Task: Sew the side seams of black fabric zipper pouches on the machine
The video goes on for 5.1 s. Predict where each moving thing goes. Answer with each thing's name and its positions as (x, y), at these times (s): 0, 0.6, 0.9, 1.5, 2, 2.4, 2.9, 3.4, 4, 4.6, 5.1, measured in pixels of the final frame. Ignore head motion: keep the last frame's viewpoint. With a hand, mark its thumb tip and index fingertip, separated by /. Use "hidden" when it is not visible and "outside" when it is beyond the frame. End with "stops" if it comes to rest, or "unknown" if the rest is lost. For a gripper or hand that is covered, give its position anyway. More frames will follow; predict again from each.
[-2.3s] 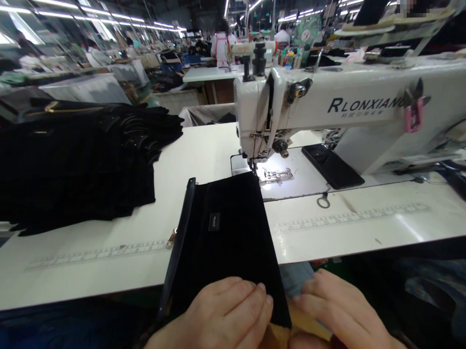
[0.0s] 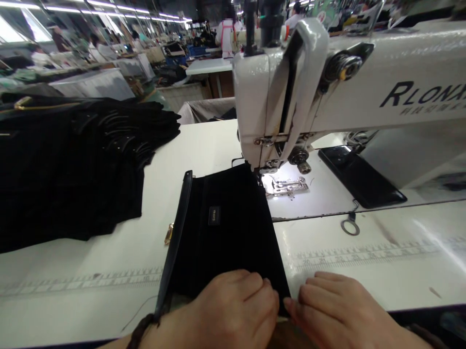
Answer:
black fabric zipper pouch: (222, 238) (224, 194) (222, 174) (218, 157) (217, 157) (199, 185) (208, 249) (211, 249) (205, 256) (202, 259) (207, 246)
left hand: (270, 313)/(275, 311) (259, 241)/(260, 243) (253, 212)/(258, 212) (250, 185)/(251, 187) (247, 180)/(251, 182) (221, 209)/(228, 200) (262, 214)/(260, 195) (265, 220)/(263, 200) (266, 306)/(269, 266) (267, 306)/(278, 268) (273, 281)/(280, 260)
right hand: (303, 296)/(297, 319) (280, 238)/(284, 252) (272, 217)/(266, 218) (267, 208)/(263, 204) (270, 201)/(265, 201) (272, 206)/(268, 209) (274, 219)/(272, 221) (277, 223)/(274, 223) (315, 303)/(290, 271) (335, 317)/(286, 283) unknown

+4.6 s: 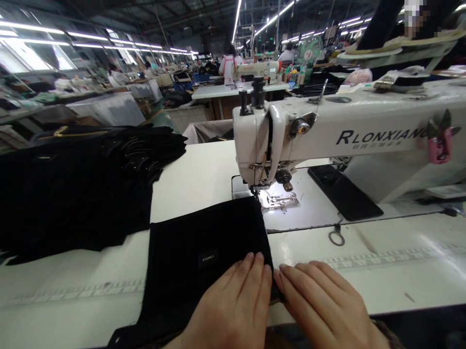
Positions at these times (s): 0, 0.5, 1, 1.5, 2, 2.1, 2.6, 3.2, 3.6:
black fabric zipper pouch: (207, 262) (210, 254) (210, 220) (212, 202) (213, 204) (213, 206) (212, 202) (213, 196) (213, 194)
metal swing-away seam guide: (280, 201) (280, 201) (280, 201) (280, 201) (296, 212) (293, 204) (298, 200) hidden hidden
left hand: (259, 299)/(269, 271) (266, 284)/(273, 268) (252, 248)/(263, 232) (248, 217)/(258, 210) (248, 220)/(257, 213) (249, 231)/(259, 217) (247, 229)/(257, 217) (244, 219)/(255, 206) (243, 212)/(254, 205)

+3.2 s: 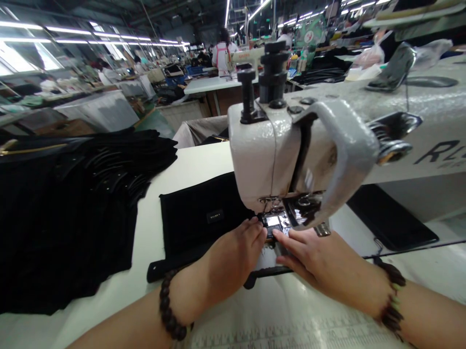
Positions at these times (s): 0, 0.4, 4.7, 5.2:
black fabric zipper pouch: (211, 221) (210, 219) (202, 165) (202, 165)

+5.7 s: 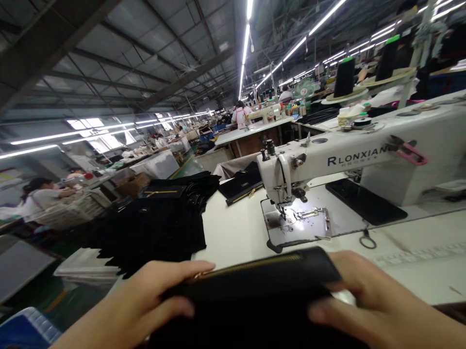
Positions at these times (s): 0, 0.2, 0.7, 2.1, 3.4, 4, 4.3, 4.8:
black fabric zipper pouch: (251, 308) (256, 301) (263, 300) (260, 296) (267, 251) (268, 251) (267, 253) (265, 249)
right hand: (312, 308)/(313, 297) (272, 271)/(291, 283) (283, 270)/(299, 287) (283, 265)/(290, 262) (294, 229)/(290, 231) (294, 234)/(290, 235) (294, 235)/(291, 239) (296, 237)/(293, 240)

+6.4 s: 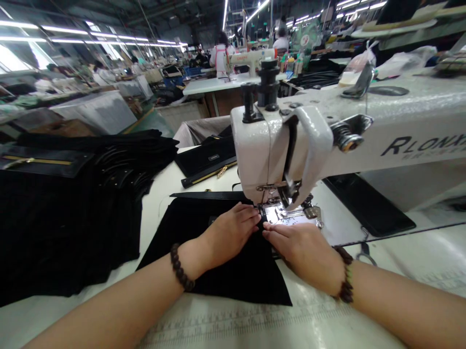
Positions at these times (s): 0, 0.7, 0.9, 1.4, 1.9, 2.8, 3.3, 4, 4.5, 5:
metal swing-away seam guide: (315, 212) (316, 230) (302, 228) (290, 215) stops
left hand: (257, 227)/(262, 220) (275, 307)/(267, 238) (266, 293)/(274, 255) (218, 208)/(223, 208) (218, 217)/(227, 213) (254, 261)/(273, 249) (267, 292)/(281, 278) (274, 304)/(283, 289) (272, 307)/(282, 293) (271, 312)/(282, 297)
right hand: (274, 240)/(264, 236) (326, 241)/(316, 234) (302, 237)/(307, 232) (282, 258)/(279, 249) (284, 278)/(281, 258) (289, 291)/(299, 300) (300, 325)/(298, 305) (306, 337)/(301, 314) (297, 298)/(303, 301) (298, 310)/(306, 315)

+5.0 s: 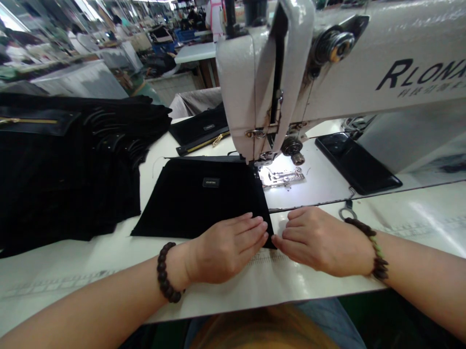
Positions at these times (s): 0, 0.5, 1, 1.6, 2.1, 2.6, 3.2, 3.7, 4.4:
black fabric zipper pouch: (205, 201) (204, 201) (203, 186) (201, 160) (200, 154) (199, 153) (182, 220) (234, 262) (233, 277)
left hand: (256, 249)/(268, 240) (256, 253)/(268, 241) (251, 230)/(263, 226) (246, 187)/(254, 187) (246, 174)/(253, 179) (241, 170)/(246, 171) (230, 197)/(239, 175) (257, 224)/(257, 194) (258, 253)/(259, 213)
right hand: (280, 247)/(287, 253) (280, 247)/(285, 253) (277, 235)/(269, 233) (265, 209)/(262, 200) (265, 211)/(262, 202) (266, 210)/(262, 201) (272, 208)/(265, 201) (275, 216)/(267, 208) (292, 235)/(284, 234)

